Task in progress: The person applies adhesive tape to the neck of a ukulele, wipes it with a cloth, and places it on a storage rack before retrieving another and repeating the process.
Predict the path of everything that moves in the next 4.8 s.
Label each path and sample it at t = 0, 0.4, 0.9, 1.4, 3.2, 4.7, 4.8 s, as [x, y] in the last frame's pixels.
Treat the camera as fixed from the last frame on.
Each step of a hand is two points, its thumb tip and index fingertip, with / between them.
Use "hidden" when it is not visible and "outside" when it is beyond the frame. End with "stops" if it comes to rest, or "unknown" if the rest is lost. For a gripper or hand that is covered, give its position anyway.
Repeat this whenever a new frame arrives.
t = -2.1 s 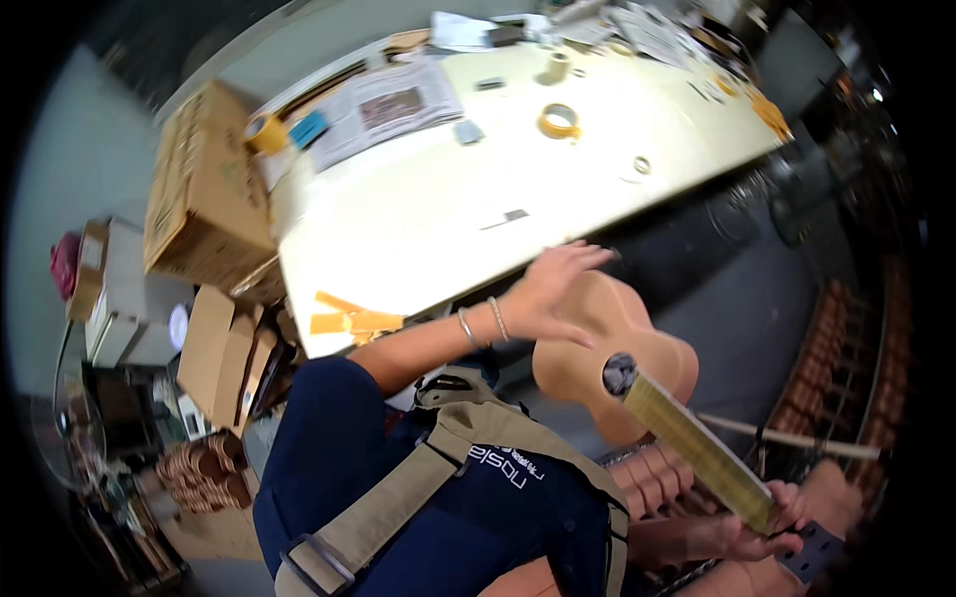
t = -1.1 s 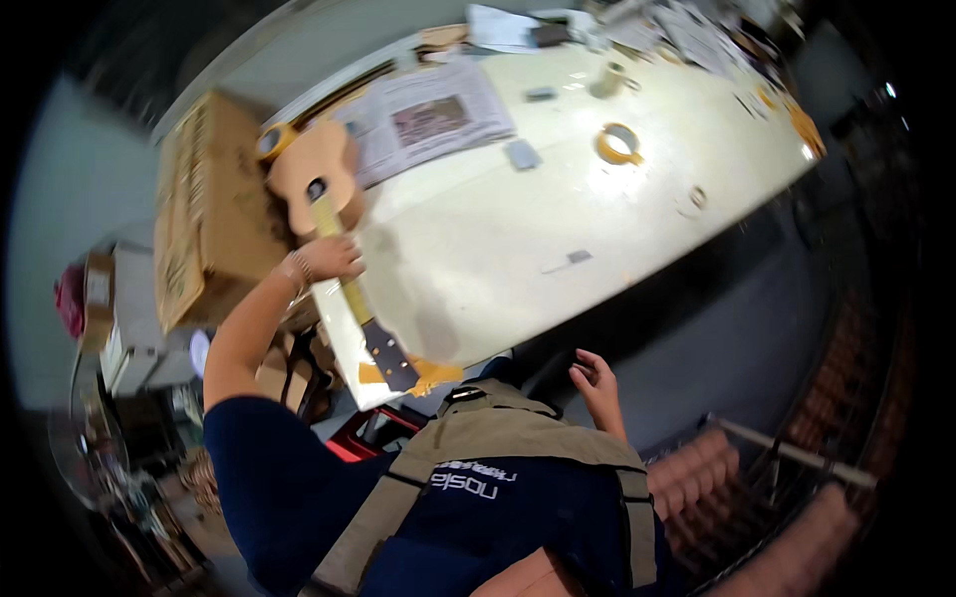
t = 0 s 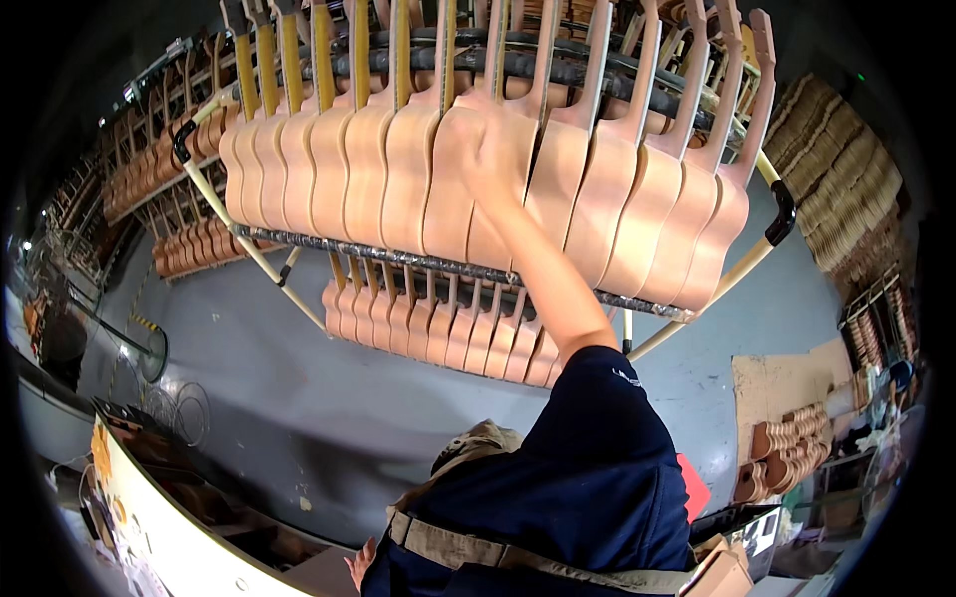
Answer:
ukulele with light wood headstock: [520, 131] [524, 137] [331, 436] outside outside outside outside
left hand: [382, 556]/[372, 540] [399, 553]/[389, 537] [418, 576]/[389, 568] outside outside outside outside
right hand: [459, 124]/[474, 100] [530, 49]/[539, 26] outside/[200, 12] [254, 595]/outside outside stops

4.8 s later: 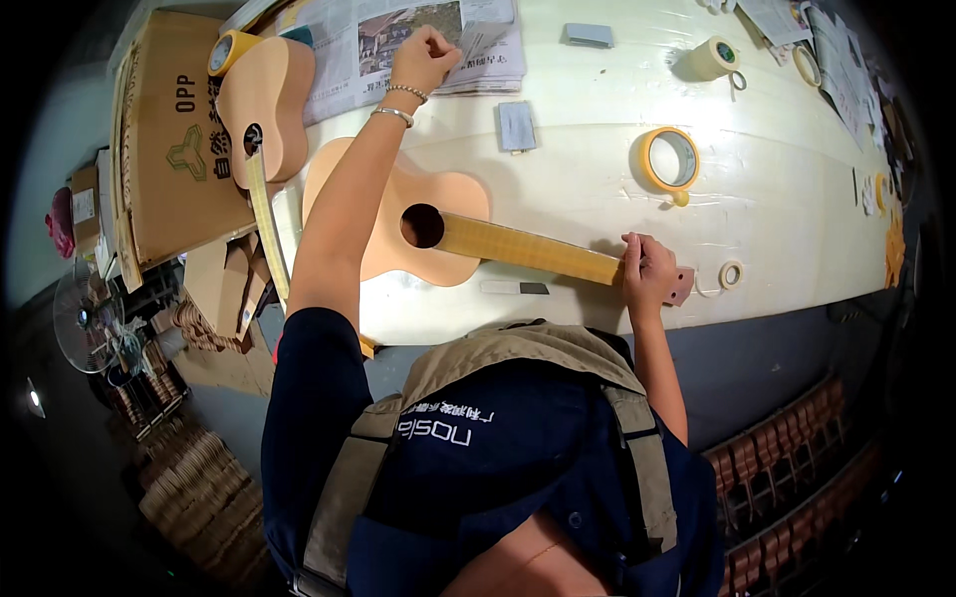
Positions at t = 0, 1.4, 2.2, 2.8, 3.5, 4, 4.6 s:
ukulele with light wood headstock: [456, 233] [448, 246] [481, 238] [467, 234] [458, 234] [459, 233] [467, 235]
newspaper sheet: [415, 42] [612, 157] [432, 209] [432, 233] [420, 222] [428, 223] [429, 223]
left hand: [462, 55]/[446, 52] [493, 291]/[483, 275] [403, 205]/[413, 135] [401, 243]/[412, 202] [386, 221]/[386, 190] [421, 237]/[418, 229] [423, 208]/[413, 182]
right hand: [633, 237]/[628, 241] [602, 247]/[585, 222] [561, 217]/[562, 212] [560, 218]/[562, 216] [558, 220]/[561, 218] [560, 219]/[561, 217] [569, 234]/[571, 231]

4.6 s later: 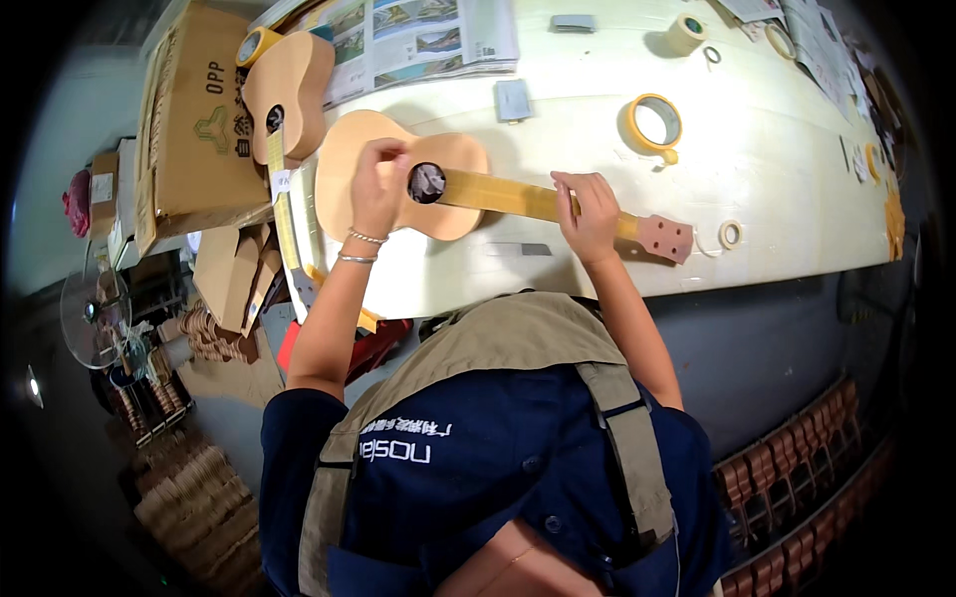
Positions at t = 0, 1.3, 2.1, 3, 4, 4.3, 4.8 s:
ukulele with light wood headstock: [460, 188] [603, 203] [592, 214] stops
small roll of thin white tape: [730, 234] [677, 320] [648, 309] [767, 287] [773, 299] [770, 296] [735, 276]
left hand: [420, 168]/[412, 146] [519, 213]/[540, 227] [528, 277]/[526, 273] [424, 216]/[423, 219] [451, 240]/[468, 216] [523, 244]/[552, 229] [559, 244]/[572, 242]
right hand: [557, 187]/[558, 183] [656, 319]/[655, 291] [605, 308]/[663, 271] [765, 287]/[803, 283] [754, 282]/[792, 283] [751, 278]/[790, 278] [710, 260]/[744, 257]

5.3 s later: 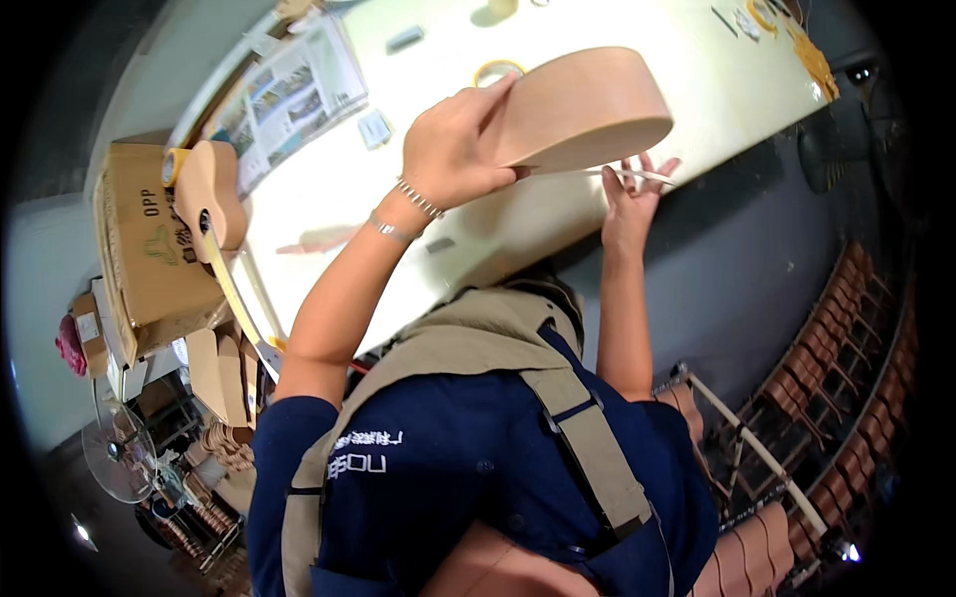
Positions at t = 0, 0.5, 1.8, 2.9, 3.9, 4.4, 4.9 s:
ukulele with light wood headstock: [500, 142] [216, 244] [197, 270] [201, 250] [211, 277] [335, 243] [374, 226]
small roll of thin white tape: [645, 176] [531, 116] [403, 58] [404, 30] [316, 222] [442, 214] [453, 205]
left hand: [521, 170]/[513, 77] [177, 308]/[104, 286] [216, 320]/[188, 345] [233, 318]/[216, 303] [205, 331]/[195, 324] [340, 303]/[324, 293] [377, 278]/[370, 264]
right hand: [605, 170]/[676, 162] [415, 205]/outside [338, 173]/outside [303, 167]/outside [296, 287]/[289, 187] [429, 244]/[400, 212] [417, 239]/[426, 167]

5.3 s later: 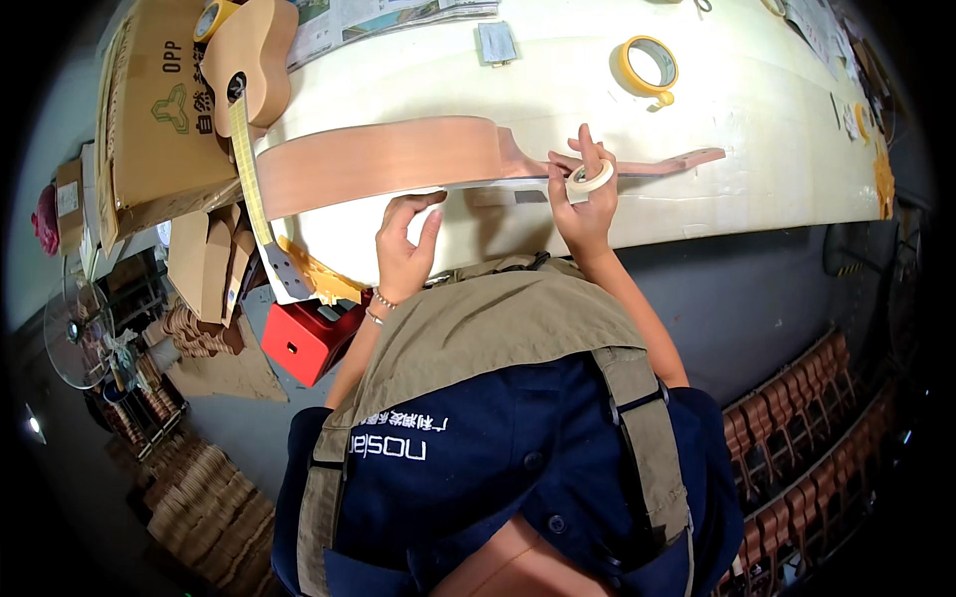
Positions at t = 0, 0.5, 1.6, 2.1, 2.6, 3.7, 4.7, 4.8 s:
ukulele with light wood headstock: [471, 155] [468, 158] [473, 167] [472, 169] [480, 163] [438, 165] [429, 162] [429, 162]
small roll of thin white tape: [590, 175] [665, 203] [720, 183] [718, 182] [717, 179] [735, 193] stops
left hand: [438, 213]/[434, 198] [425, 207]/[440, 196] [481, 228]/[495, 180] [549, 219]/[585, 176] [645, 172]/[647, 162] [529, 175]/[521, 149] [427, 127]/[405, 99] [376, 139]/[342, 117]
right hand: [557, 169]/[580, 128] [635, 193]/[675, 154] [691, 177]/[718, 155] [687, 176]/[715, 153] [682, 171]/[712, 149] [620, 193]/[632, 149] [596, 216]/[618, 182] [583, 218]/[589, 193]

